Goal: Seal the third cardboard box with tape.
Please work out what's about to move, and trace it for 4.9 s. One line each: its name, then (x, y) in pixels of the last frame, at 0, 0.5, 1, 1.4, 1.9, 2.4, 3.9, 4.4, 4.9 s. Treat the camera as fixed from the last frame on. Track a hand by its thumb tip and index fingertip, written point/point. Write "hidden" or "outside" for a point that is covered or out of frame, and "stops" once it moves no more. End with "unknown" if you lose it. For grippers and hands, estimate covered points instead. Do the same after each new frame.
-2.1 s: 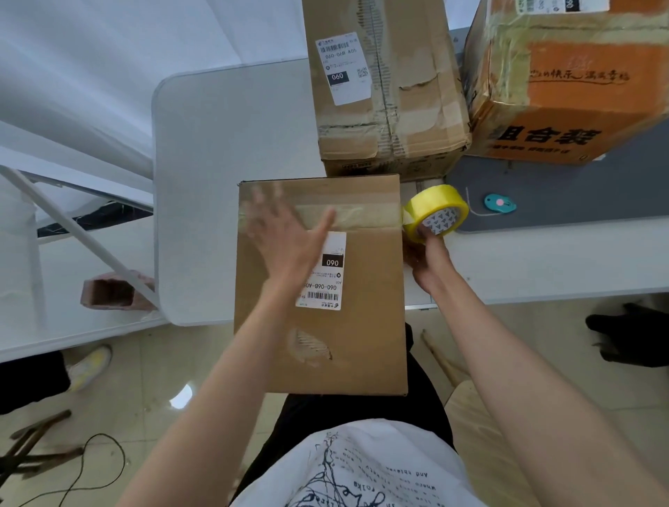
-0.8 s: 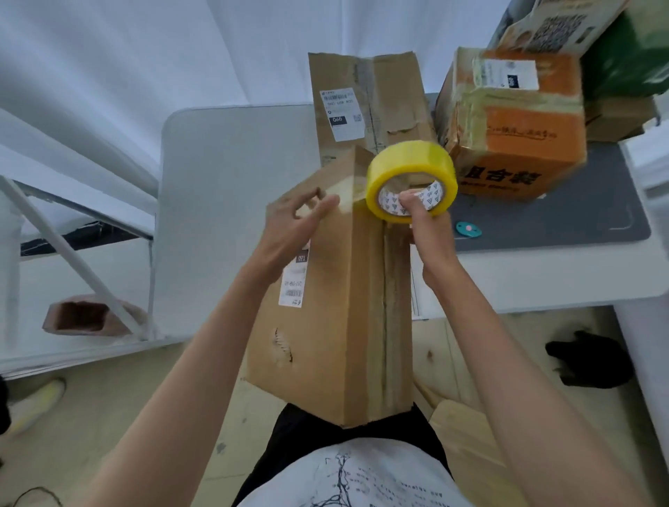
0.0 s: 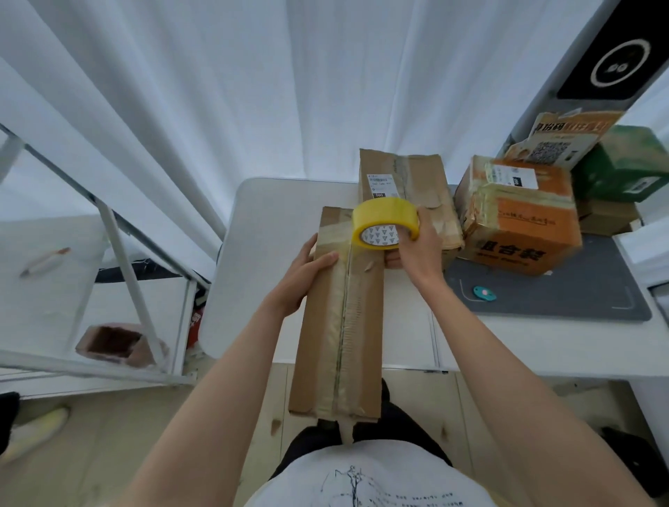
yellow tape roll: (385, 224) (418, 230) (412, 248) (415, 249) (413, 250) (420, 249) (413, 262) (415, 261) (404, 262)
small teal box cutter: (484, 294) (484, 294) (484, 294) (484, 294) (484, 294) (484, 294) (468, 298) (460, 287) (435, 264)
left hand: (340, 255)/(328, 236) (339, 255)/(329, 235) (335, 252)/(317, 229) (406, 268)/(399, 218) (391, 259)/(394, 227) (387, 259)/(396, 234) (391, 260)/(394, 240) (410, 239)/(396, 237) (428, 225)/(410, 246)
right hand: (401, 223)/(402, 217) (441, 239)/(436, 223) (432, 260)/(422, 248) (428, 258)/(426, 241) (431, 263)/(423, 246) (442, 260)/(438, 247) (473, 307)/(478, 292) (462, 286)/(466, 280) (436, 260)/(438, 252)

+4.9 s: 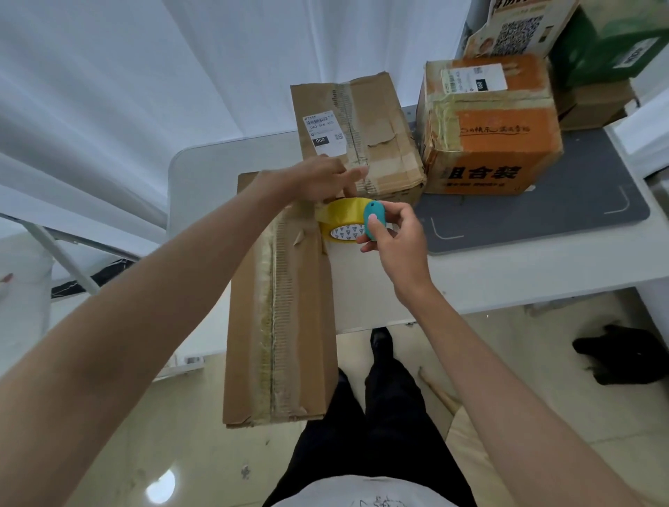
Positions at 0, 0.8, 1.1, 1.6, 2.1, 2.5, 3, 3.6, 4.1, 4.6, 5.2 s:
yellow tape roll: (348, 220) (347, 219) (341, 219) (353, 214) (354, 215) (352, 216) (354, 214) (351, 211) (369, 225) (376, 214) (382, 190)
small teal box cutter: (374, 218) (371, 214) (353, 213) (338, 210) (334, 207) (362, 239) (435, 266) (421, 272) stops
left hand: (365, 169)/(353, 198) (357, 205)/(348, 203) (361, 193)/(352, 196) (359, 195)/(349, 204) (355, 195)/(347, 204) (362, 198)/(355, 198) (361, 196)/(354, 200) (361, 195)/(355, 200) (327, 217)/(321, 208) (325, 218)/(325, 219) (345, 159)/(345, 148)
right hand: (376, 213)/(379, 203) (373, 208)/(371, 197) (361, 209)/(351, 202) (334, 208)/(344, 198) (328, 206)/(343, 193) (353, 239)/(358, 237) (438, 271)/(433, 271) (352, 229)/(354, 200) (370, 239)/(377, 221) (375, 228)/(385, 214) (363, 216)/(389, 212)

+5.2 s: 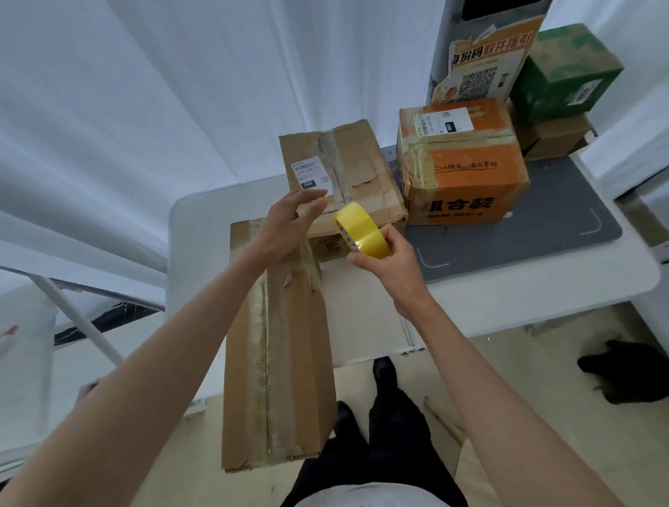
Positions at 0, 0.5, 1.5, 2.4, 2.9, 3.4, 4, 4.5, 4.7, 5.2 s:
yellow tape roll: (362, 231) (325, 237) (316, 223) (353, 197) (428, 243) (443, 250) stops
left hand: (327, 205)/(327, 195) (331, 235)/(312, 202) (292, 192)/(297, 199) (332, 191)/(327, 187) (382, 181)/(363, 198) (378, 215)/(370, 221) (248, 240)/(228, 221) (235, 244)/(243, 238) stops
right hand: (346, 256)/(370, 250) (306, 261)/(334, 251) (303, 233)/(305, 222) (338, 222)/(348, 204) (425, 240)/(433, 235) (433, 254)/(440, 260) (333, 229)/(343, 213) (260, 215)/(269, 200) (272, 191)/(281, 186) (242, 196)/(260, 199)

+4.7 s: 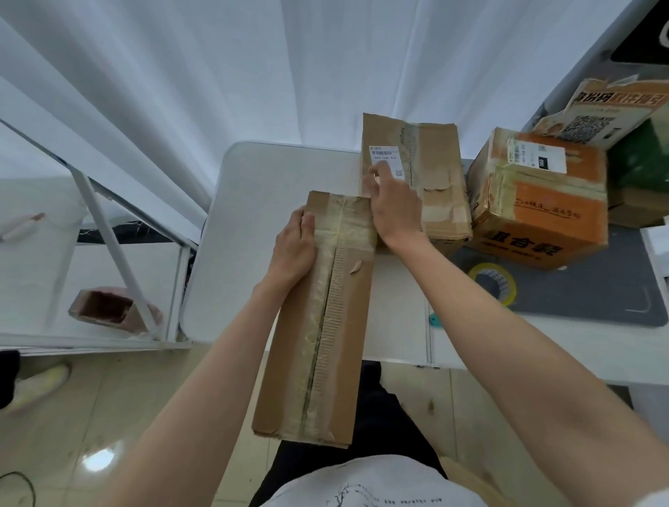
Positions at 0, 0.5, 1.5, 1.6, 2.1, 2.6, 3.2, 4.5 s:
flat brown cardboard box: (323, 314) (323, 316) (330, 302) (330, 301) (332, 301) (329, 304) (278, 306) (287, 316)
left hand: (308, 213)/(315, 209) (307, 212)/(313, 205) (308, 209)/(314, 208) (308, 210)/(314, 208) (308, 210)/(315, 207) (317, 210)/(310, 179) (308, 216)/(272, 184) (301, 205)/(280, 185)
right hand: (366, 173)/(371, 170) (330, 167)/(343, 174) (307, 292)/(324, 250) (298, 314)/(316, 270) (261, 428)/(280, 353) (385, 241)/(396, 222) (314, 197)/(322, 189) (343, 212)/(339, 199)

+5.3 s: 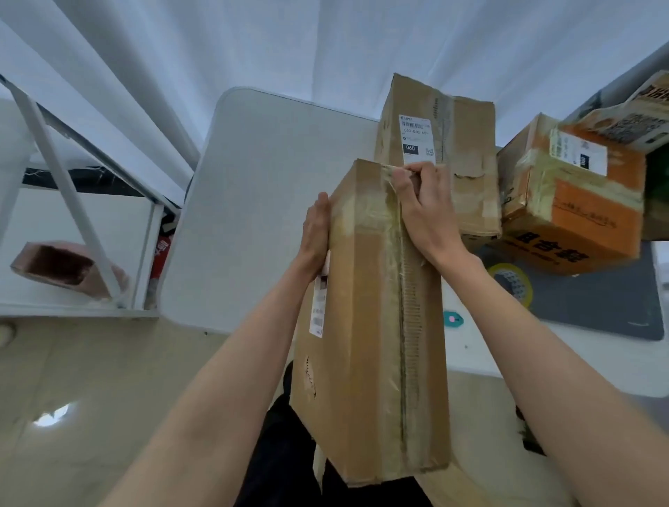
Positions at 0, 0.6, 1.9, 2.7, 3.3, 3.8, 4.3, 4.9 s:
flat brown cardboard box: (371, 319) (394, 310) (369, 259) (384, 256) (312, 253) (297, 239) (293, 208) (307, 176)
left hand: (329, 198)/(342, 222) (317, 207)/(331, 220) (240, 126)/(278, 151) (388, 277)/(391, 144) (289, 239)/(308, 115) (300, 201)/(310, 91) (293, 168)/(300, 79) (308, 130)/(315, 80)
right hand: (396, 169)/(400, 174) (434, 180)/(429, 182) (479, 162)/(475, 186) (492, 167)/(470, 182) (438, 156)/(427, 136) (391, 181)/(403, 166) (349, 178)/(393, 135) (356, 168)/(390, 132)

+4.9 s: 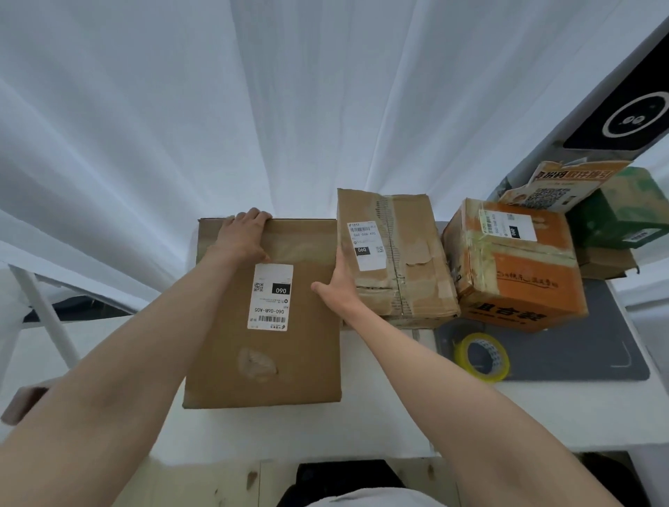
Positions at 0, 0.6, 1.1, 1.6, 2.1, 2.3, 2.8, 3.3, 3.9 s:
flat brown cardboard box: (268, 312) (258, 316) (264, 277) (259, 259) stops
worn brown cardboard box: (397, 257) (397, 257) (397, 257) (393, 253) (354, 251) stops
orange printed cardboard box: (515, 263) (515, 263) (515, 263) (515, 263) (515, 263) (515, 263) (512, 262) (487, 264) (460, 254)
left hand: (268, 259)/(268, 216) (264, 412)/(272, 326) (252, 351)/(274, 287) (362, 314)/(352, 258) (336, 315)/(315, 260) (342, 288)/(314, 264) (495, 270)/(461, 254) (492, 281)/(439, 255) (431, 260)/(419, 258)
right hand: (314, 286)/(339, 247) (293, 418)/(277, 336) (299, 344)/(296, 302) (410, 273)/(451, 259) (377, 281)/(406, 254) (396, 268)/(402, 256) (547, 265)/(578, 268) (522, 271)/(554, 274) (479, 255)/(506, 235)

